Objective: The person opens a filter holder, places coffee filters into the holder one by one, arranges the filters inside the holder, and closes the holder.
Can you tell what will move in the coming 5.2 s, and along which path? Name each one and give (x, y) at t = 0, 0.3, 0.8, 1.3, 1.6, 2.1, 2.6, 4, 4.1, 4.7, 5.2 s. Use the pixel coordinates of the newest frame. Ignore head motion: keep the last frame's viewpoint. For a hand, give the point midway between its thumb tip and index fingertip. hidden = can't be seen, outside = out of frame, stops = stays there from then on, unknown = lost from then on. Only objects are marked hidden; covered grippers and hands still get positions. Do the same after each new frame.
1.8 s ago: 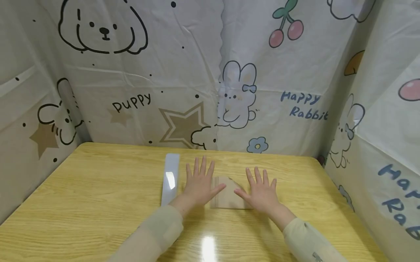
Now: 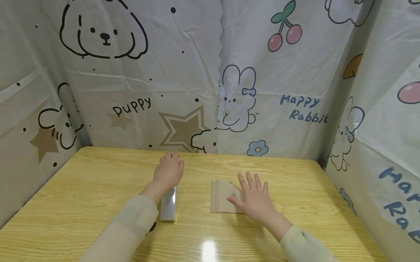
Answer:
white filter holder with translucent hinged lid: (169, 195) (170, 195) (176, 195) (183, 200) (188, 202) (192, 203) (192, 204) (192, 203) stops
left hand: (177, 157) (176, 157) (179, 159) (181, 163) (183, 166) (185, 169) (187, 176) (183, 190) (183, 190) (180, 190) (176, 190)

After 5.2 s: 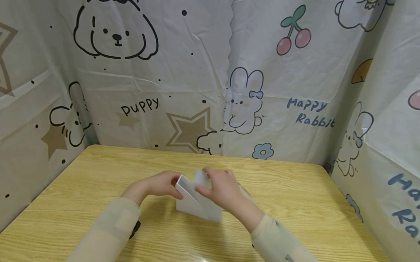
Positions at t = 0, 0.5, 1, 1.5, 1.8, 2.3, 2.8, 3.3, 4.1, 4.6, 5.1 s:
white filter holder with translucent hinged lid: (196, 201) (196, 201) (195, 201) (195, 201) (193, 201) (190, 199) (186, 198) (184, 196) stops
brown paper coffee filter: (246, 195) (246, 195) (246, 195) (246, 195) (246, 195) (246, 195) (246, 195) (246, 195) (246, 195) (246, 195) (236, 199)
left hand: (182, 190) (181, 189) (179, 189) (179, 190) (176, 189) (174, 188) (171, 186) (169, 183) stops
right hand: (195, 177) (204, 178) (210, 180) (212, 180) (215, 180) (216, 181) (217, 180) (220, 180) (228, 182) (231, 188) (241, 194)

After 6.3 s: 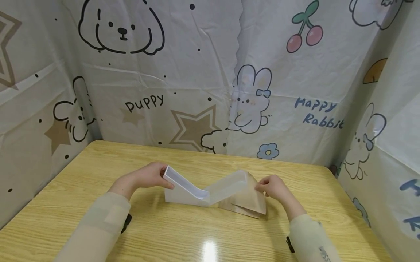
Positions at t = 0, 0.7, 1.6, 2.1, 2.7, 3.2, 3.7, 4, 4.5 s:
brown paper coffee filter: (248, 195) (258, 180) (256, 159) (247, 152) (233, 153) (222, 154) (214, 159) (210, 160) (205, 164)
right hand: (251, 187) (260, 173) (263, 156) (256, 150) (242, 151) (231, 154) (222, 157) (218, 159) (213, 161)

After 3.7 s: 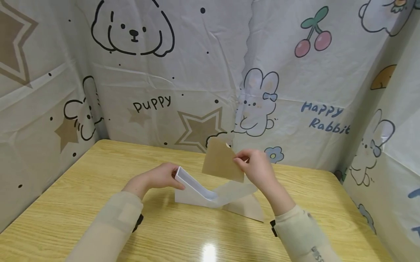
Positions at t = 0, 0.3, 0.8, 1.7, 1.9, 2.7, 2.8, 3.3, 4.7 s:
brown paper coffee filter: (222, 160) (218, 162) (213, 165) (208, 173) (208, 174) (205, 178) (204, 178) (201, 179) (196, 183)
right hand: (229, 159) (224, 161) (219, 163) (214, 170) (213, 171) (211, 174) (210, 175) (208, 176) (203, 182)

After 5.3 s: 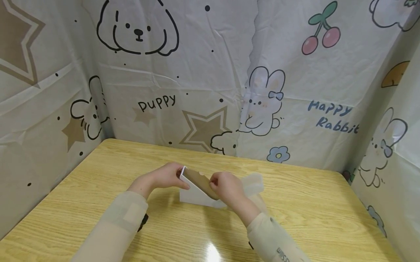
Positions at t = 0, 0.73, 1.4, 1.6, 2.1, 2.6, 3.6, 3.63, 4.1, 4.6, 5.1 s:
brown paper coffee filter: (259, 202) (259, 202) (259, 202) (259, 202) (254, 204) (255, 204) (265, 194) (265, 194) (267, 186) (272, 178) (269, 163)
right hand: (206, 183) (207, 183) (258, 156) (260, 170) (257, 195) (257, 197) (264, 185) (264, 185) (267, 178) (272, 172) (274, 159)

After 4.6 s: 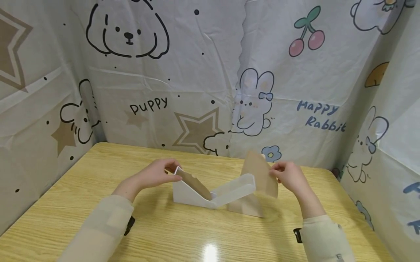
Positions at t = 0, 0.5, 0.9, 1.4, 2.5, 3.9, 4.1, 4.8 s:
brown paper coffee filter: (260, 175) (256, 161) (252, 156) (239, 158) (214, 163) (201, 171) (200, 173) (198, 177)
right hand: (264, 171) (265, 158) (262, 155) (249, 155) (225, 162) (210, 168) (209, 170) (207, 174)

